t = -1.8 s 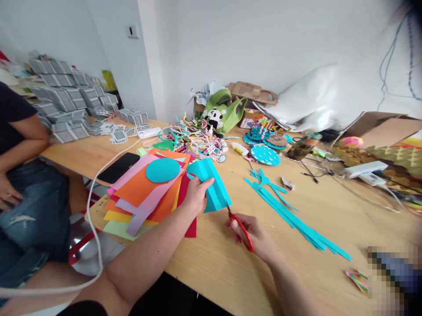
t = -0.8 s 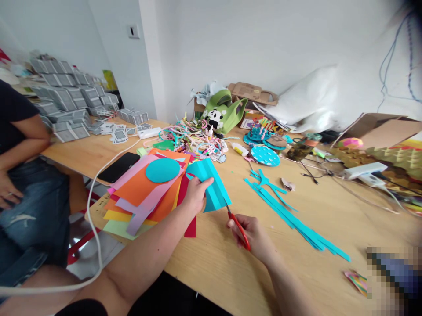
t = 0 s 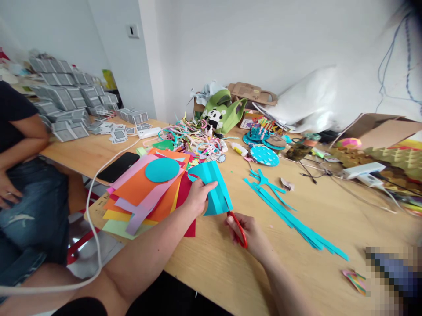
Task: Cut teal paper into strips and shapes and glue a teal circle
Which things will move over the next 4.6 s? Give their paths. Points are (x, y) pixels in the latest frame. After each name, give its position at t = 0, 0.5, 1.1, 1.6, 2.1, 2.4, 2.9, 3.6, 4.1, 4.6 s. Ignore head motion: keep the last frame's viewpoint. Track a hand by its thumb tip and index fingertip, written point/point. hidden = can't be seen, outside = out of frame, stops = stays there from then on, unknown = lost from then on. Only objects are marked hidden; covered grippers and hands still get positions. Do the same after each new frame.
creased teal paper sheet: (213, 186) (213, 187) (215, 189) (217, 191) (218, 192) (217, 193) (219, 195) stops
left hand: (221, 182)/(216, 182) (221, 183)/(217, 183) (224, 185)/(218, 187) (225, 187)/(220, 188) (226, 190)/(223, 188) (226, 189)/(223, 188) (228, 192)/(226, 191) (229, 193)/(227, 192) (230, 195)/(228, 194) (229, 191)/(226, 193)

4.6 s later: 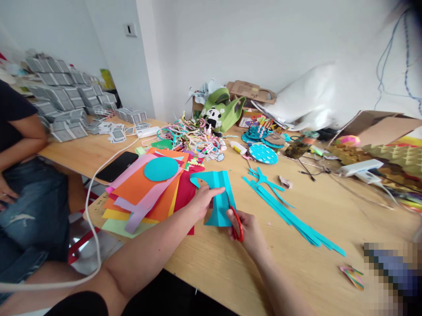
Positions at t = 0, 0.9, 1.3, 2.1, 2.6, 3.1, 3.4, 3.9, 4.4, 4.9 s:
creased teal paper sheet: (218, 197) (218, 200) (218, 201) (219, 204) (218, 205) (219, 208) (220, 208) (220, 211) stops

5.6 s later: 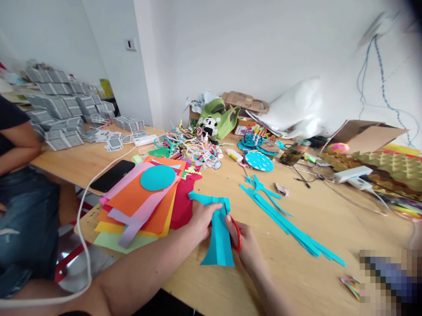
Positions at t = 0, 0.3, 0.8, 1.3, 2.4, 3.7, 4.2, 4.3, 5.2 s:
creased teal paper sheet: (219, 226) (219, 226) (220, 227) (220, 229) (216, 229) (217, 231) (218, 231) (218, 232) (212, 218)
left hand: (225, 205)/(220, 200) (225, 204)/(221, 199) (225, 205)/(221, 203) (226, 206)/(221, 203) (224, 204)/(218, 201) (224, 205)/(219, 205) (224, 205)/(220, 203) (225, 206)/(221, 203) (214, 188)/(211, 193)
right hand: (224, 218)/(231, 237) (225, 218)/(231, 237) (225, 217)/(232, 237) (227, 216)/(233, 236) (223, 217)/(228, 237) (222, 218)/(228, 236) (223, 218)/(229, 236) (223, 218)/(229, 236) (217, 233)/(226, 232)

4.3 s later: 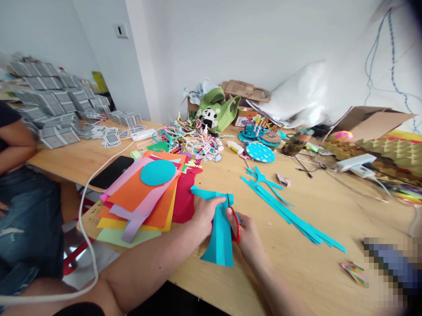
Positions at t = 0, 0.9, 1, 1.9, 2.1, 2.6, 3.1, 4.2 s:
red-handled scissors: (234, 217) (236, 221) (238, 218) (249, 212) (242, 216) (236, 223) stops
creased teal paper sheet: (220, 224) (214, 211) (217, 209) (220, 187) (211, 179) stops
left hand: (227, 198)/(222, 196) (215, 181)/(212, 186) (215, 180)/(213, 187) (232, 198)/(227, 198) (222, 188)/(217, 190) (221, 186)/(213, 190) (220, 187)/(211, 193) (219, 189)/(214, 191)
right hand: (225, 210)/(231, 228) (220, 226)/(228, 224) (222, 222)/(230, 221) (235, 208)/(237, 208) (232, 209)/(232, 217) (224, 219)/(234, 233) (228, 215)/(225, 228) (225, 216)/(223, 229)

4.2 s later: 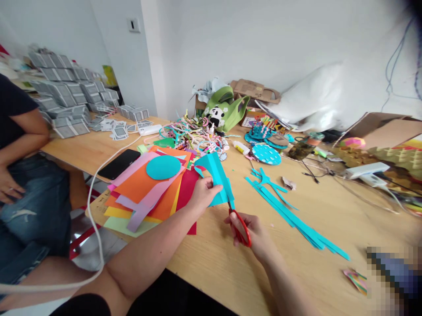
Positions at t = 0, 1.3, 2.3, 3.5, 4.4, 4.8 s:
left hand: (224, 187)/(218, 189) (224, 186)/(216, 190) (223, 187)/(220, 187) (225, 189)/(224, 190) (225, 189)/(223, 190) (227, 192)/(226, 193)

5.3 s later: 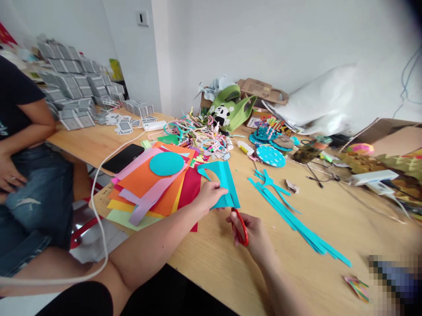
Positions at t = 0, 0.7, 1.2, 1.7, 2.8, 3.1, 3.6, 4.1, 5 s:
creased teal paper sheet: (224, 183) (224, 185) (222, 188) (223, 189) (226, 192) (225, 192) (226, 189) (226, 194) (226, 196)
right hand: (229, 212)/(225, 224) (230, 212)/(226, 225) (229, 213)/(226, 226) (222, 222)/(228, 228) (223, 222)/(234, 232) (223, 221)/(236, 233) (232, 213)/(230, 226) (222, 226)/(234, 230) (226, 227)/(234, 231)

